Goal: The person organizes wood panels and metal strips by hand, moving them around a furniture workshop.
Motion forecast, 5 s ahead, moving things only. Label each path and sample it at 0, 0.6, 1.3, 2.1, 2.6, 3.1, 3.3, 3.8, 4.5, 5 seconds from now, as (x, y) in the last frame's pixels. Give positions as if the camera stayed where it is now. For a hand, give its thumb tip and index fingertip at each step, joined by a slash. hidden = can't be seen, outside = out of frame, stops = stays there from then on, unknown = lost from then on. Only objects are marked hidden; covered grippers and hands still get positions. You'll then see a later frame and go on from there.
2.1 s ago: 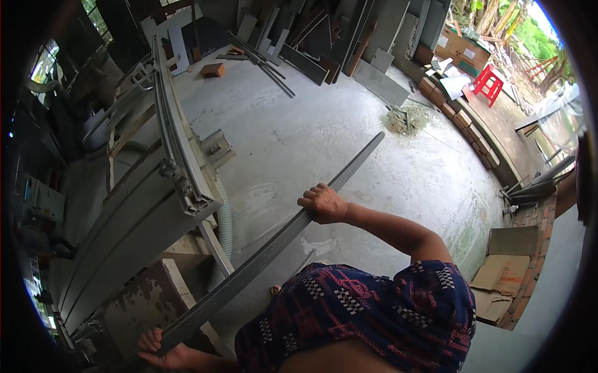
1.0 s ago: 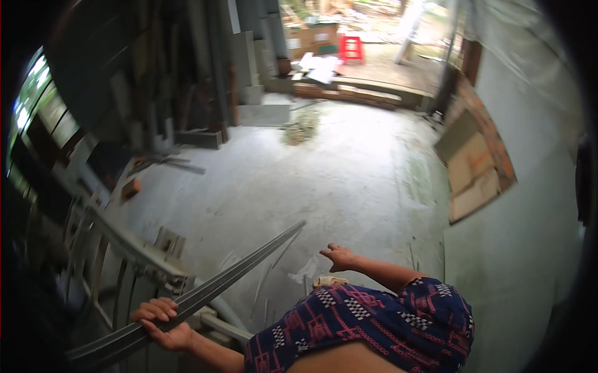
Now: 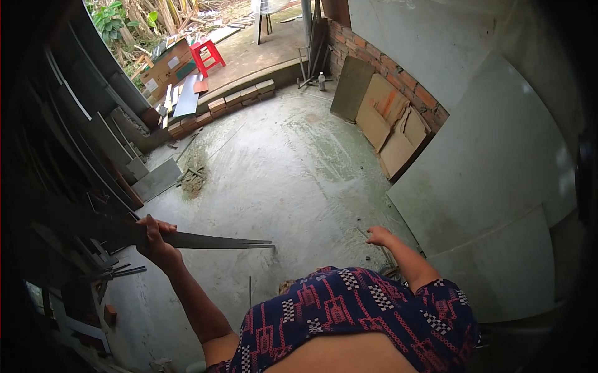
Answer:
bundle of long grey strips: (149, 235) (198, 141) (303, 53) (375, 44) (395, 45) (384, 53) (378, 55) (371, 67) (362, 94) (362, 94)
left hand: (152, 220)/(156, 224) (216, 114)/(213, 119) (280, 70)/(272, 67) (344, 59)/(336, 53) (354, 59)/(347, 56) (348, 66)/(345, 64) (340, 73)/(338, 71) (317, 90)/(311, 94) (284, 217)/(289, 218) (212, 190)/(218, 194)
right hand: (365, 244)/(368, 233) (243, 108)/(242, 64) (263, 3)/outside outside outside outside outside outside (329, 2)/(326, 4) (199, 86)/(201, 89)

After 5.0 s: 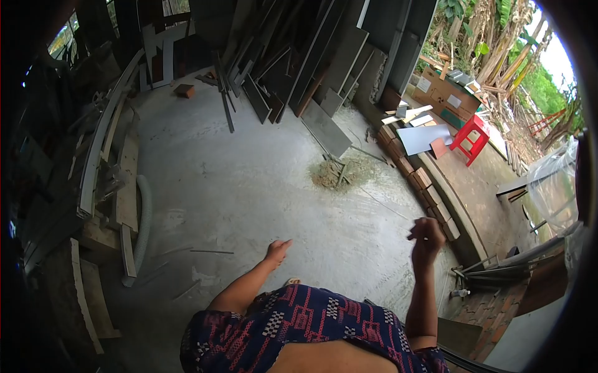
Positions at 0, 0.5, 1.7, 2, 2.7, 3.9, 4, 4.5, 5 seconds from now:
left hand: (291, 241)/(288, 248) (291, 165)/(322, 172) (223, 156)/(219, 159) (216, 126)/(215, 132) (227, 113)/(224, 112) (249, 83)/(245, 84) stops
right hand: (419, 221)/(415, 225) (334, 201)/(336, 185) (305, 154)/(312, 157) (298, 131)/(303, 135) (293, 92)/(297, 94) (326, 57)/(333, 53) (326, 57)/(332, 53) (326, 53)/(328, 52) (322, 56)/(323, 56)

